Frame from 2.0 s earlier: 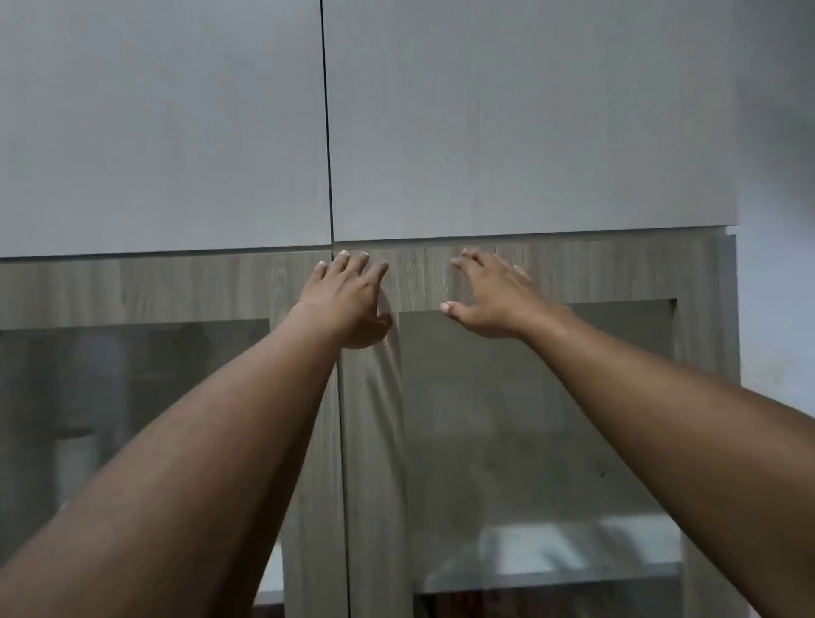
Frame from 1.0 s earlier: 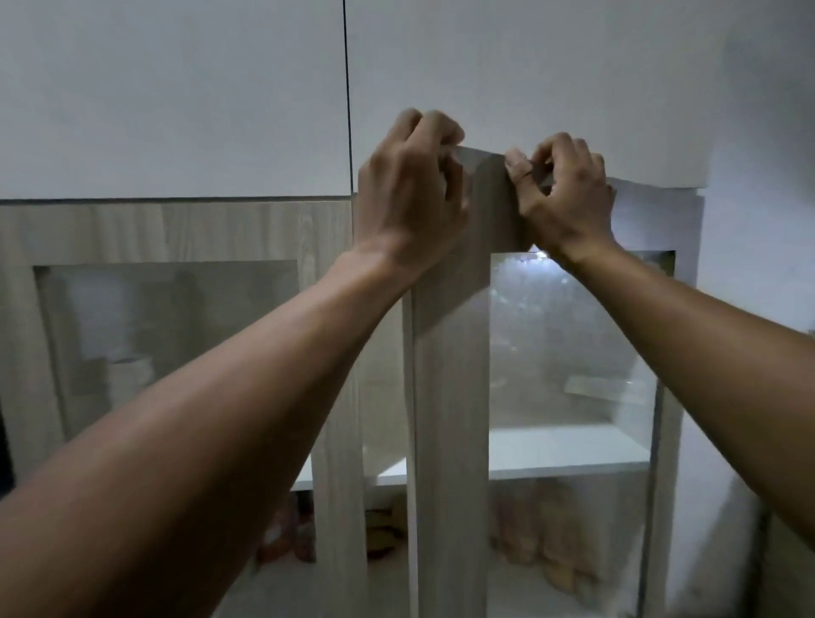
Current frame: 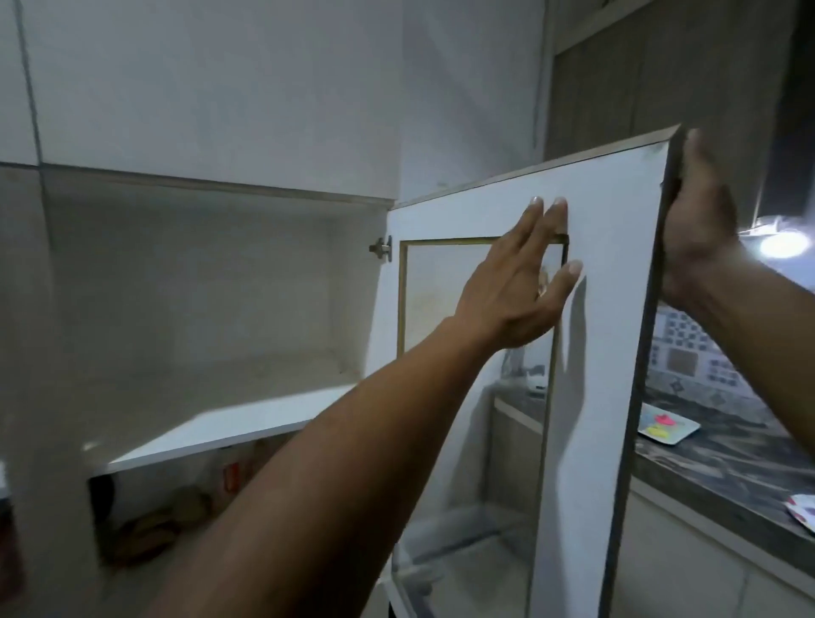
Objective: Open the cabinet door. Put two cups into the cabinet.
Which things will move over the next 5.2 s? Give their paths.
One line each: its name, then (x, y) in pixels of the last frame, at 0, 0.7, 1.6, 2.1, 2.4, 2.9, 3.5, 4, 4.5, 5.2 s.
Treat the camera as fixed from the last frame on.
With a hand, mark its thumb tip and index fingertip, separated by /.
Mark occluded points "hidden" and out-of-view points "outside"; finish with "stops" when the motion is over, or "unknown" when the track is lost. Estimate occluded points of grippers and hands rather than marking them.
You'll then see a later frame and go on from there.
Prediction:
wood-framed glass cabinet door: (490, 433) (502, 406) (467, 382) stops
translucent cup with green lid: hidden hidden hidden hidden outside outside outside outside outside (188, 397)
translucent cup with green lid: hidden hidden hidden outside outside outside outside outside outside (101, 432)
left hand: (581, 260)/(560, 199) (631, 306)/(625, 256) (386, 351)/(380, 308) outside unknown
right hand: (696, 135)/(612, 164) (655, 320)/(690, 263) (432, 350)/(438, 306) outside outside outside outside outside outside (217, 362)/(224, 378)

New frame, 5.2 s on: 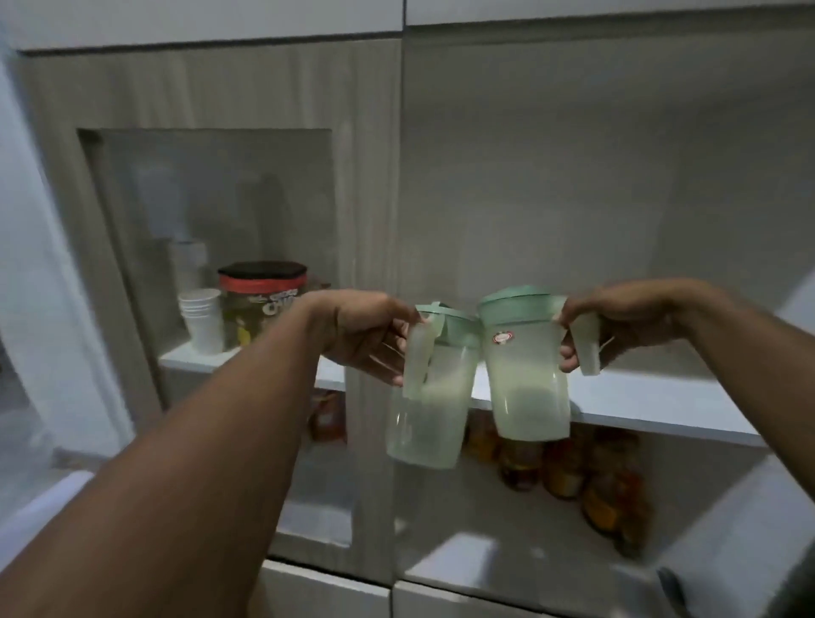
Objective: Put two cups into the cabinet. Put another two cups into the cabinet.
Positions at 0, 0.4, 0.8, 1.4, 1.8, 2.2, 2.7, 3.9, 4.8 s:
translucent cup with green lid: (525, 364) (678, 324) (657, 306) (641, 289) stops
translucent cup with green lid: (434, 386) (600, 334) (590, 300) (589, 286) stops
left hand: (425, 331)/(419, 347) (597, 312)/(594, 324) (598, 290)/(597, 296) (601, 269)/(595, 280) (599, 267)/(587, 282) (584, 266)/(560, 273) (397, 309)/(387, 331) outside outside
right hand: (559, 319)/(560, 343) (697, 305)/(689, 313) (664, 301)/(661, 311) (638, 277)/(646, 287) (651, 276)/(684, 274) (619, 282)/(624, 277) (443, 314)/(446, 319) outside outside

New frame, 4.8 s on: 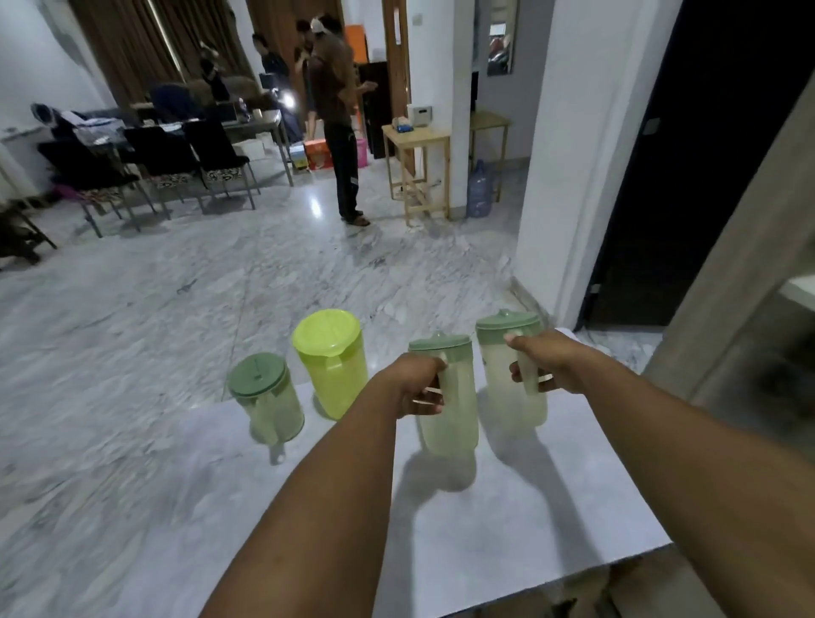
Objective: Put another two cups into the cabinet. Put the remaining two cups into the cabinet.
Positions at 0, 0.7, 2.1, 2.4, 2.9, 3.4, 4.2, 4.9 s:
translucent cup with green lid: (512, 371) outside hidden hidden hidden hidden hidden hidden
translucent cup with green lid: (446, 395) outside hidden hidden hidden hidden hidden hidden
left hand: (442, 366)/(446, 379) outside unknown

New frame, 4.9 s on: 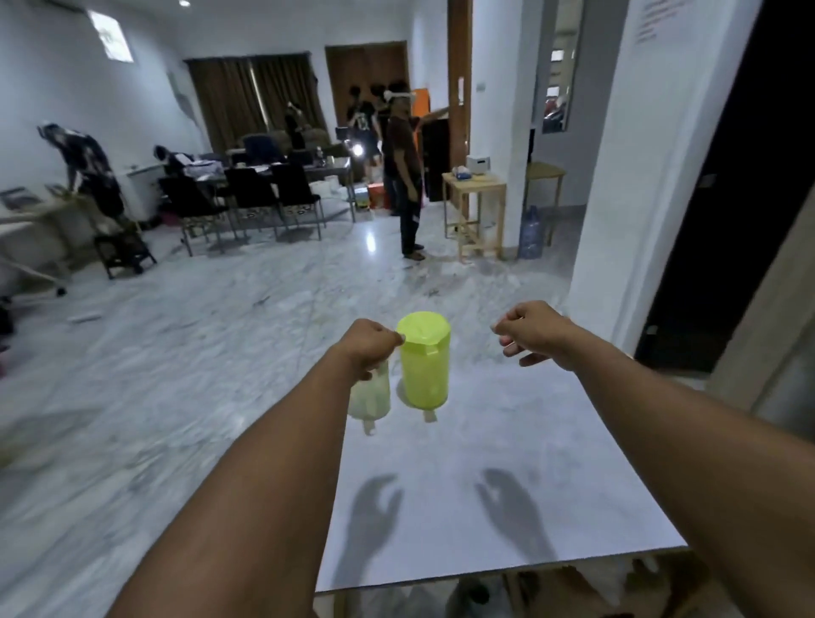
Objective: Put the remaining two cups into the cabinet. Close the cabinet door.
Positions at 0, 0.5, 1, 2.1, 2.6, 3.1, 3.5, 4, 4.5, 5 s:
translucent cup with green lid: (369, 389) (369, 389) (378, 392) outside hidden hidden hidden hidden hidden hidden
large lime-green lidded cup: (424, 359) (424, 359) (442, 383) hidden hidden hidden hidden hidden hidden hidden
left hand: (401, 342)/(396, 348) (380, 379)/(352, 388) (380, 357)/(379, 365) unknown
right hand: (496, 326)/(501, 333) (414, 365)/(426, 368) (431, 338)/(436, 348) unknown

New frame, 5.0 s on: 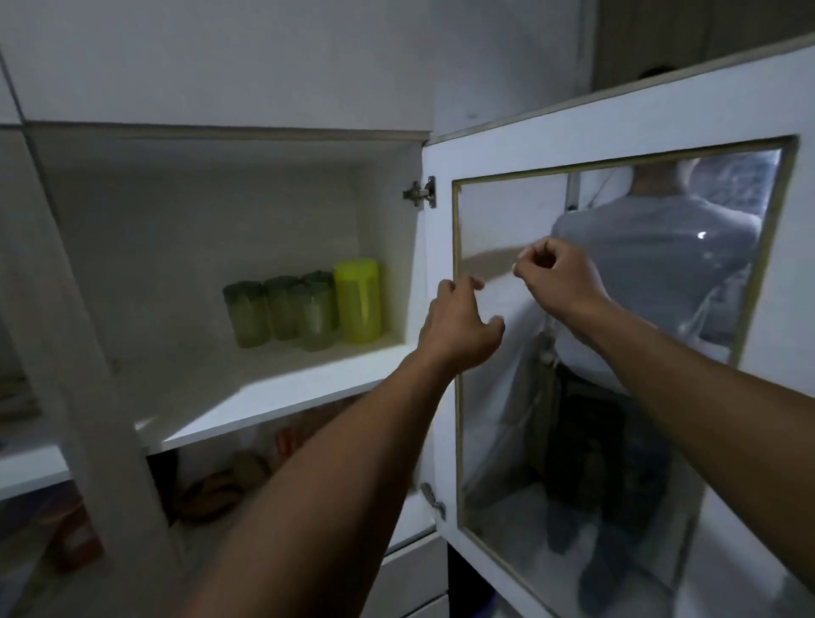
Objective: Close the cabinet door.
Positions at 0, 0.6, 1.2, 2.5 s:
wood-framed glass cabinet door: (586, 395) (586, 395) (588, 443) (329, 380)
left hand: (502, 317)/(482, 284) outside/(786, 312) outside/(796, 341) (91, 385)/(61, 312)
right hand: (517, 258)/(515, 259) outside outside (155, 354)/(134, 302)

